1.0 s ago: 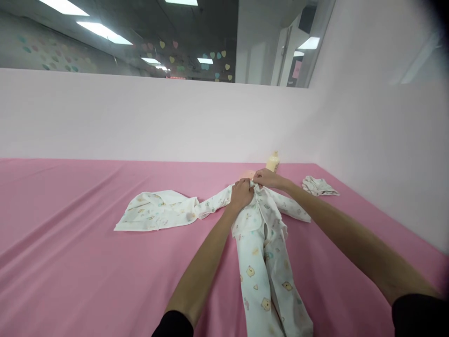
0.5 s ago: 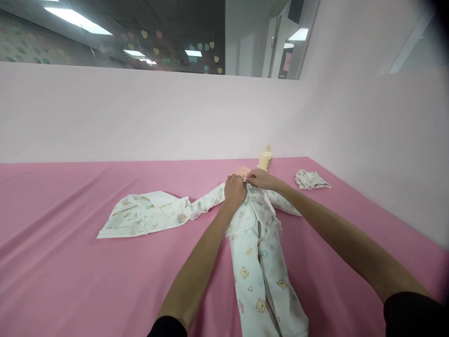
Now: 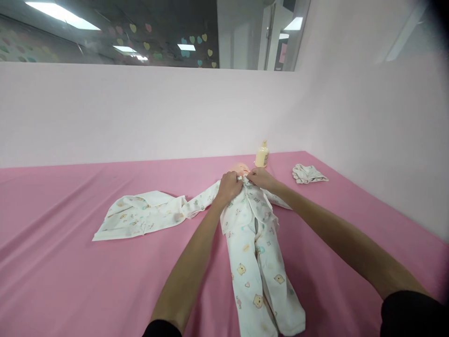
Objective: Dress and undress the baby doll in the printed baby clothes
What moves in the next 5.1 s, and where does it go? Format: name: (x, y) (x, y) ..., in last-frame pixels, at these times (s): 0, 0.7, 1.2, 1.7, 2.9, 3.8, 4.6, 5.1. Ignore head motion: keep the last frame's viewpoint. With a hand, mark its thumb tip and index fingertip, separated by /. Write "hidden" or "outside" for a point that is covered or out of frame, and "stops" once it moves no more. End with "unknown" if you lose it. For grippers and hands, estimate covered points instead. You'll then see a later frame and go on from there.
left hand: (238, 180)/(239, 184) (240, 184)/(241, 182) (237, 186)/(241, 184) (243, 185)/(241, 190) (247, 193)/(243, 192) (249, 194)/(239, 195) (249, 195)/(247, 198) (192, 196)/(187, 198)
right hand: (250, 179)/(255, 181) (244, 183)/(249, 184) (245, 183)/(245, 183) (248, 181)/(253, 185) (255, 196)/(257, 200) (258, 197)/(261, 199) (257, 196)/(258, 197) (301, 189)/(304, 190)

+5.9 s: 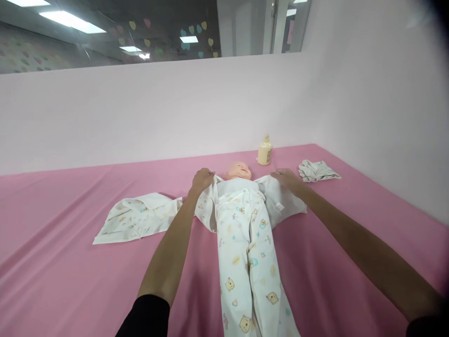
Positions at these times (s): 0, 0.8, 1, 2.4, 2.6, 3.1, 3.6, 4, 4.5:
baby doll in printed pants: (244, 225) (245, 224) (245, 225) (253, 228) stops
printed baby shirt: (242, 198) (236, 202) (232, 204) (218, 219) (216, 220) (212, 218) (216, 218) (213, 221) (213, 221)
left hand: (215, 173)/(211, 179) (216, 188)/(203, 198) (211, 189)/(206, 197) (204, 204)/(209, 195) (203, 201)/(206, 193) (192, 203)/(179, 203) (190, 209)/(183, 208) (202, 204)/(185, 201) (192, 202)/(187, 206)
right hand: (271, 174)/(282, 178) (228, 187)/(227, 185) (217, 200)/(217, 194) (225, 193)/(222, 183) (214, 199)/(210, 192) (213, 196)/(204, 191) (216, 192)/(211, 186) (216, 193)/(208, 187) (207, 194)/(206, 195)

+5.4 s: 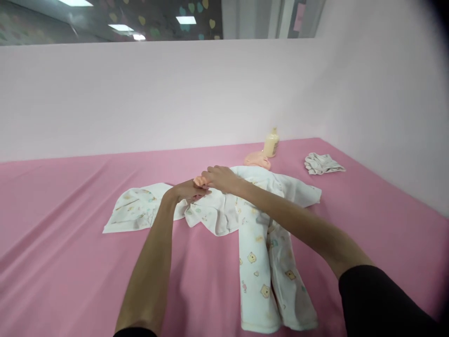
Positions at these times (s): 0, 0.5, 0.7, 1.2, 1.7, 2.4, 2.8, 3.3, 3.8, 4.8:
printed baby shirt: (226, 212) (226, 208) (285, 195) (294, 190) (308, 187) (308, 188) (312, 188) (305, 192) (298, 195) (299, 198)
left hand: (213, 194)/(203, 194) (203, 189)/(204, 184) (212, 180)/(209, 174) (280, 179)/(277, 178) unknown
right hand: (208, 184)/(207, 179) (296, 176)/(301, 173) (313, 187)/(322, 193) (325, 176)/(328, 183) (344, 161)/(342, 168) (339, 162)/(336, 168) (346, 159)/(343, 167) (337, 169)/(336, 173) (320, 184)/(328, 189) (315, 185)/(321, 193)

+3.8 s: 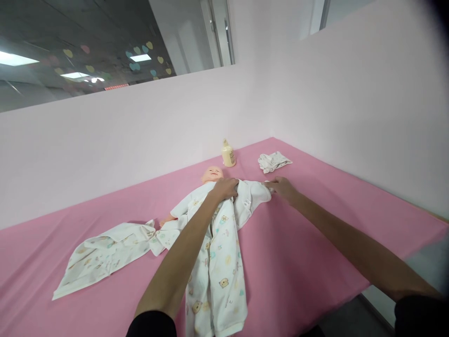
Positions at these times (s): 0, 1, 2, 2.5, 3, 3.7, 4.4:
printed baby shirt: (249, 198) (250, 201) (255, 198) (257, 200) (255, 202) (258, 202) (257, 206)
left hand: (234, 194)/(236, 189) (238, 192)/(240, 184) (239, 189)/(240, 184) (241, 189)/(240, 185) (245, 189)/(251, 185) (250, 188)/(244, 187) (255, 185)/(248, 182)
right hand: (264, 184)/(271, 186) (258, 186)/(266, 191) (276, 179)/(283, 183) (272, 184)/(278, 187) (262, 180)/(273, 187) (272, 177)/(281, 185) (269, 183)/(279, 189)

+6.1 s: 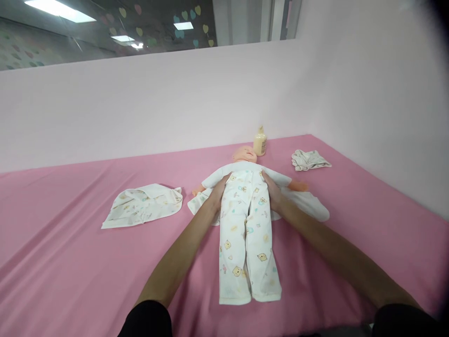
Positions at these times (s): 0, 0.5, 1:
baby doll in printed pants: (246, 206) (247, 203) (261, 195)
printed baby shirt: (281, 205) (281, 205) (224, 208)
right hand: (261, 172)/(247, 180) (262, 173)/(244, 183) (272, 169)/(256, 175)

